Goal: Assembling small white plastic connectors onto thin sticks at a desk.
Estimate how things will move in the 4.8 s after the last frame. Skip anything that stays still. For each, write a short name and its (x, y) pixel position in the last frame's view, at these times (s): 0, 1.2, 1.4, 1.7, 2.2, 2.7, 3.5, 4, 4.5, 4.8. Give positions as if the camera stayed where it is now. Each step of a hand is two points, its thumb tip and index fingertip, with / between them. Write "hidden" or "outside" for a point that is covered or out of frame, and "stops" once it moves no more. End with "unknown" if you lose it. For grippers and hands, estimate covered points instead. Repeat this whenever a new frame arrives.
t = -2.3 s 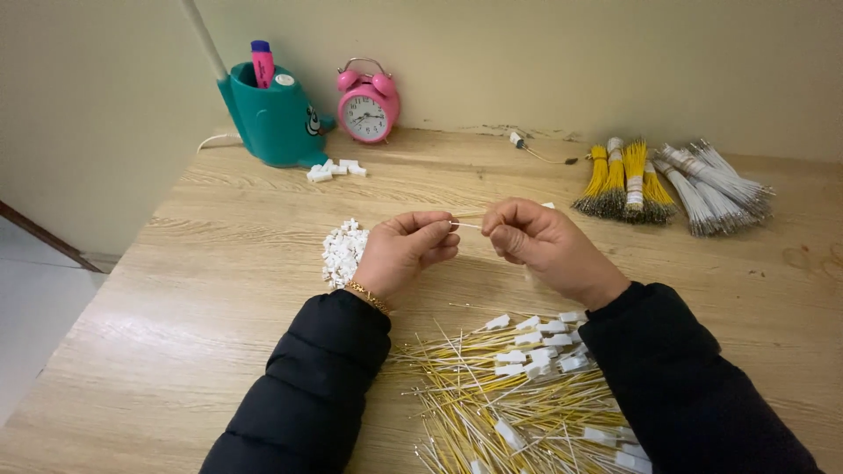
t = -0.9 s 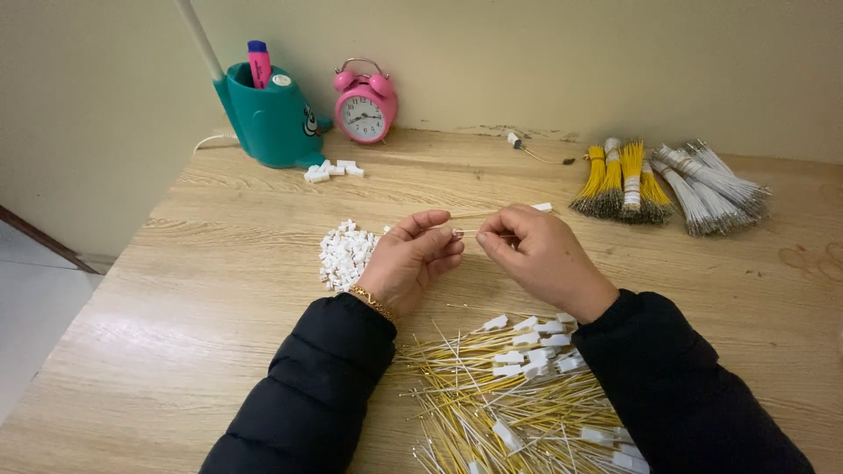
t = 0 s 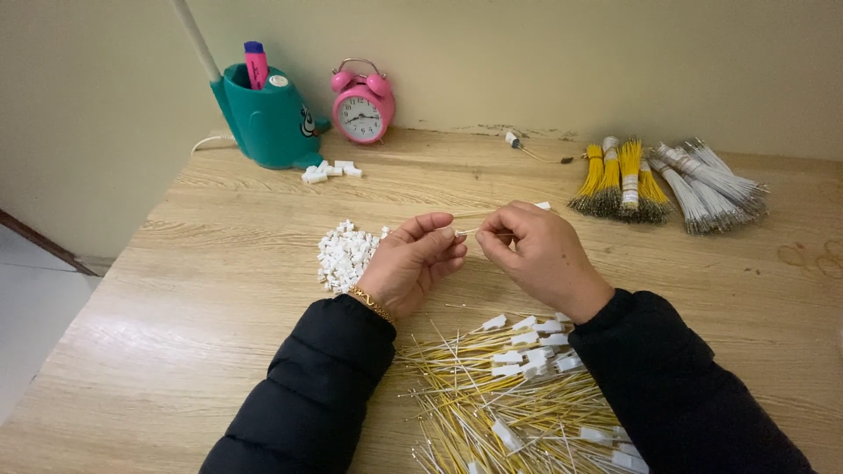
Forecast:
yellow and white wire pair with white plug: (473, 232) (468, 216) (477, 215) (480, 235) (493, 238) stops
yellow and white wire pair with white plug: (458, 337) (458, 337) (458, 337) (458, 337) (458, 337) (458, 337) (494, 246) (525, 243) (517, 253) (523, 233)
small white connector: (458, 233) (444, 217) (443, 219) (437, 228) stops
left hand: (451, 233)/(450, 220) (437, 222)/(433, 210) (420, 222)/(426, 207) (420, 233)/(423, 220) (433, 253)/(425, 254) (444, 249)/(440, 248) (489, 272)/(495, 261) (488, 306)/(494, 306) (487, 301)/(488, 304) (490, 292)/(493, 258)
right hand: (480, 236)/(485, 239) (488, 220)/(479, 217) (500, 221)/(494, 219) (506, 237)/(502, 228) (501, 316)/(504, 314) (495, 336)/(497, 321) (522, 210)/(514, 215) (575, 171)/(576, 183) (556, 192)/(558, 201) (588, 169)/(588, 178)

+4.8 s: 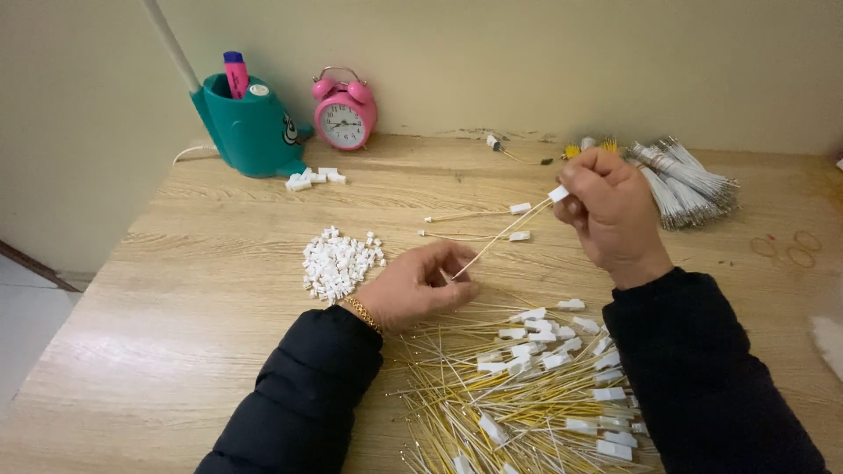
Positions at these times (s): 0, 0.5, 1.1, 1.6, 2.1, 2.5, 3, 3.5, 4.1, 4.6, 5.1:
yellow and white wire pair with white plug: (503, 233) (489, 228) (477, 226) (444, 234) (456, 236) (452, 239) (449, 234) stops
left hand: (473, 293)/(477, 259) (469, 251)/(471, 240) (444, 242)/(444, 239) (435, 234)/(433, 225) (419, 270)/(410, 256) (415, 259)/(411, 258) (421, 215)/(417, 228) (424, 218)/(429, 231) stops
right hand: (564, 169)/(565, 177) (526, 188)/(530, 194) (527, 199)/(526, 186) (451, 237)/(450, 235) (467, 236)/(465, 234) (461, 240)/(459, 237) (463, 233)/(461, 227) (457, 239)/(458, 238) (462, 231)/(462, 239) stops

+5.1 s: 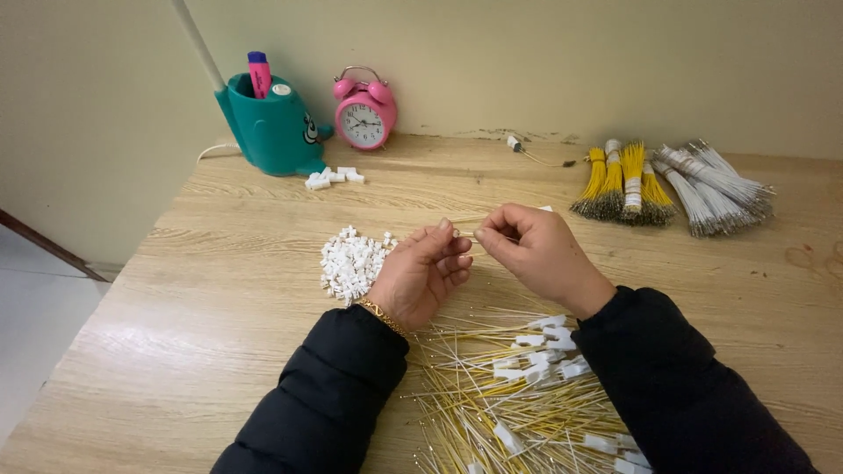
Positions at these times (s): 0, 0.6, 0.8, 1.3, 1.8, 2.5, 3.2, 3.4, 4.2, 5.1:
left hand: (449, 221)/(453, 234) (450, 223)/(452, 237) (453, 224)/(453, 238) (451, 223)/(457, 230) (447, 230)/(449, 221) (440, 228)/(436, 219) (449, 231)/(447, 220) stops
right hand: (481, 237)/(484, 241) (478, 240)/(482, 243) (478, 240)/(481, 244) (480, 236)/(481, 241) (484, 222)/(482, 229) (467, 240)/(467, 252) (482, 231)/(486, 238) stops

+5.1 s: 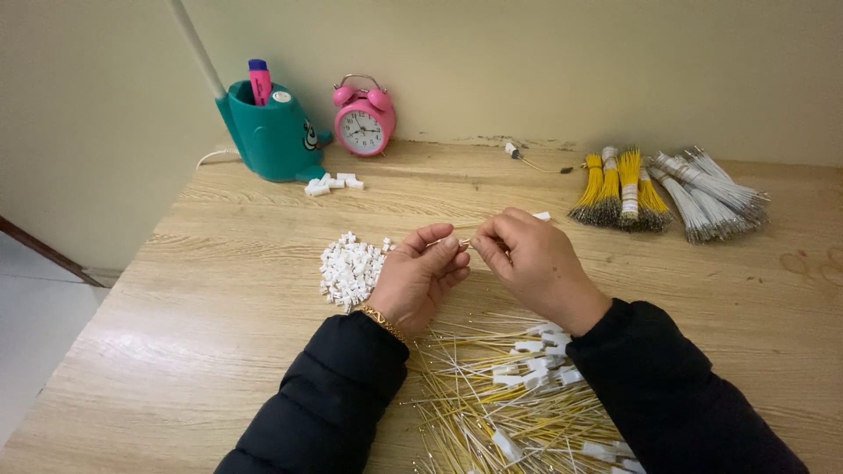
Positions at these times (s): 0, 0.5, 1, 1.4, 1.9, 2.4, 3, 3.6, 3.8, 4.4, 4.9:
yellow and white wire pair with white plug: (469, 244) (468, 247) (481, 224) (487, 225) (487, 222) (492, 225) (511, 271) (502, 267) (502, 267) hidden hidden
small white connector: (460, 244) (462, 246) (444, 232) (435, 231) (434, 231) (437, 235) (442, 242) (448, 249) (448, 249) hidden hidden
left hand: (452, 240)/(449, 231) (453, 243)/(449, 233) (435, 233)/(432, 223) (425, 231)/(425, 219) (424, 231)/(423, 219) (428, 232)/(424, 222) (471, 265)/(473, 240) (524, 346)/(523, 317) (529, 346)/(532, 334) (423, 224)/(416, 218) (422, 226)/(430, 220)
right hand: (476, 238)/(484, 248) (473, 242)/(483, 250) (515, 222)/(509, 217) (535, 220)/(525, 219) (537, 221)/(533, 202) (535, 236)/(530, 203) (582, 320)/(577, 311) (635, 236)/(637, 233) (555, 265)/(550, 265) (525, 238)/(526, 225) (540, 239)/(536, 231)

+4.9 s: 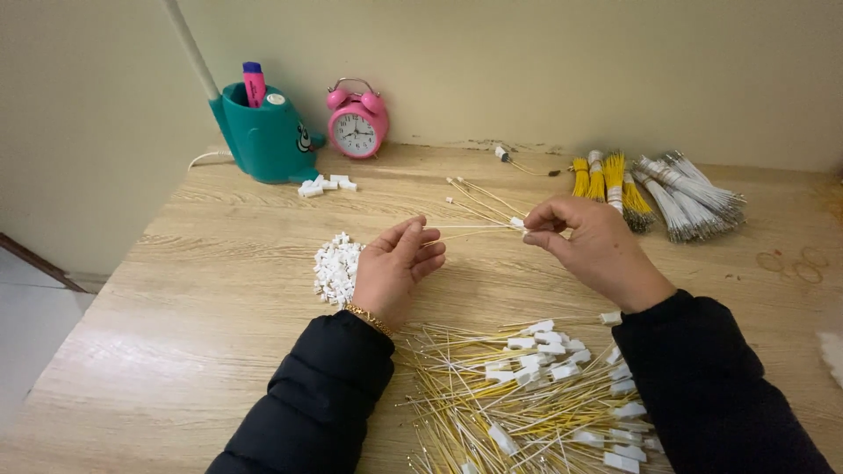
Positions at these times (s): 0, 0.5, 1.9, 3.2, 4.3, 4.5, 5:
yellow and white wire pair with white plug: (474, 228) (484, 230) (465, 245) stops
small white connector: hidden hidden hidden (437, 228) (448, 241) stops
left hand: (416, 225)/(424, 220) (423, 236)/(429, 231) (380, 242)/(384, 232) (432, 230)/(438, 222) (439, 239)/(447, 233) stops
right hand: (530, 237)/(527, 229) (536, 238)/(537, 220) (474, 248)/(471, 240) (480, 240)/(477, 240) (472, 252)/(472, 245) stops

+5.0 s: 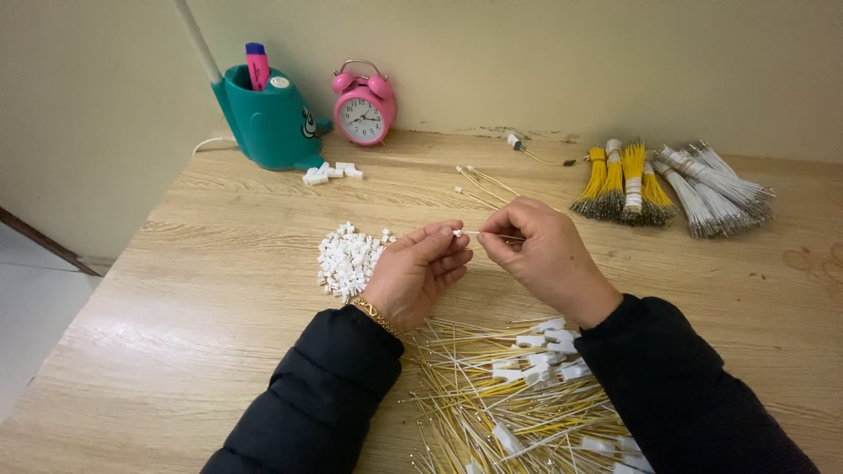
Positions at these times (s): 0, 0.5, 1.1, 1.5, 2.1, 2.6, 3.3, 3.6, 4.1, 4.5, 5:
right hand: (483, 238)/(486, 233) (479, 242)/(483, 242) (478, 241)/(480, 240) (474, 243)/(475, 247) (483, 239)/(489, 241) (483, 241)/(489, 243) stops

